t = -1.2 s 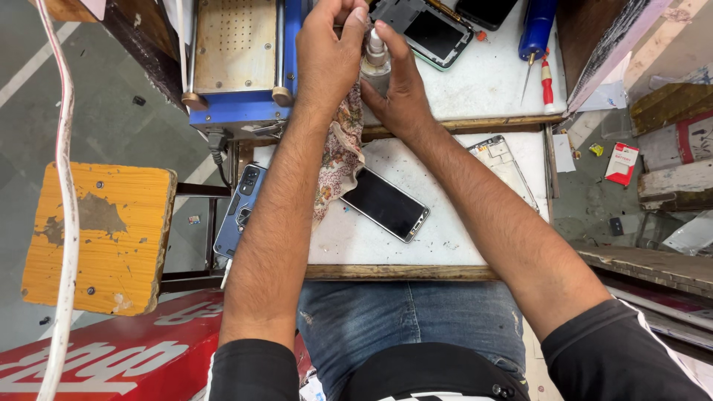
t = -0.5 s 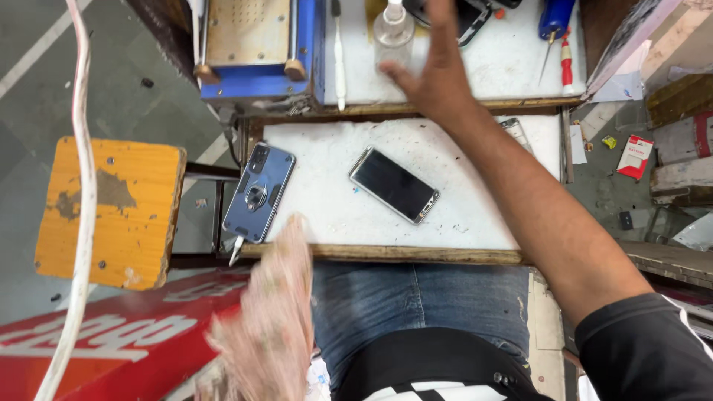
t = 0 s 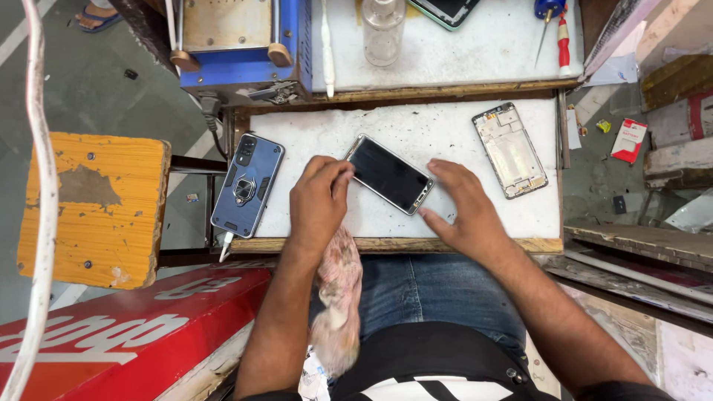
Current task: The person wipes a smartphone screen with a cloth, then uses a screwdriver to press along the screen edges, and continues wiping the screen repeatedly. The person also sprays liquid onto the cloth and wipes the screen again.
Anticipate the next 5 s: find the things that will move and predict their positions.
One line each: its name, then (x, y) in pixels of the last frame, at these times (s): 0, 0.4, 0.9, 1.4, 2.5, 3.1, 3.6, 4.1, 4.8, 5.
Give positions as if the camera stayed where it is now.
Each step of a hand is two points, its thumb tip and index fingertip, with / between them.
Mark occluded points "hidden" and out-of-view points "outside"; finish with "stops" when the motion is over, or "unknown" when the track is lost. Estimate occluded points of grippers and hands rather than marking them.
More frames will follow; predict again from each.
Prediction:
floral patterned cloth: (338, 292) (350, 302) (346, 285) (349, 291) (342, 280) (349, 281) (353, 315) (369, 289) (377, 287) (350, 273)
left hand: (343, 186)/(343, 179) (371, 201)/(379, 187) (355, 192)/(362, 180) (357, 195)/(363, 186) (362, 164)/(366, 154) (364, 161)/(368, 150) (405, 216)/(413, 198) (416, 198)/(425, 184) (413, 193)/(418, 177) (367, 152)/(366, 148)
right hand: (424, 211)/(429, 163) (432, 210)/(425, 168) (410, 228)/(421, 174) (413, 229)/(422, 173) (411, 229)/(426, 171) (413, 223)/(430, 166) (419, 222)/(433, 166) (417, 222)/(433, 165) (422, 222)/(437, 167) (415, 224)/(435, 169)

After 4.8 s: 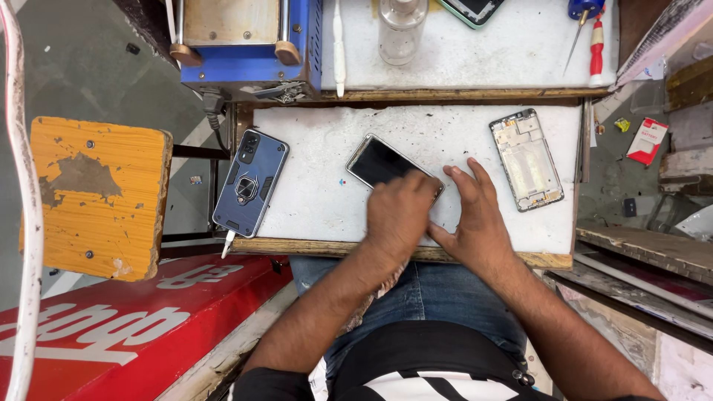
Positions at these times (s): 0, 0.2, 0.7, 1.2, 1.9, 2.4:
floral patterned cloth: (381, 287) (354, 272) (350, 280) (354, 282) (354, 282) (357, 289)
left hand: (422, 193)/(429, 177) (377, 149)/(376, 144) (348, 176)/(346, 170) (359, 185)/(366, 175) (365, 187)/(369, 177) (367, 187)/(371, 178)

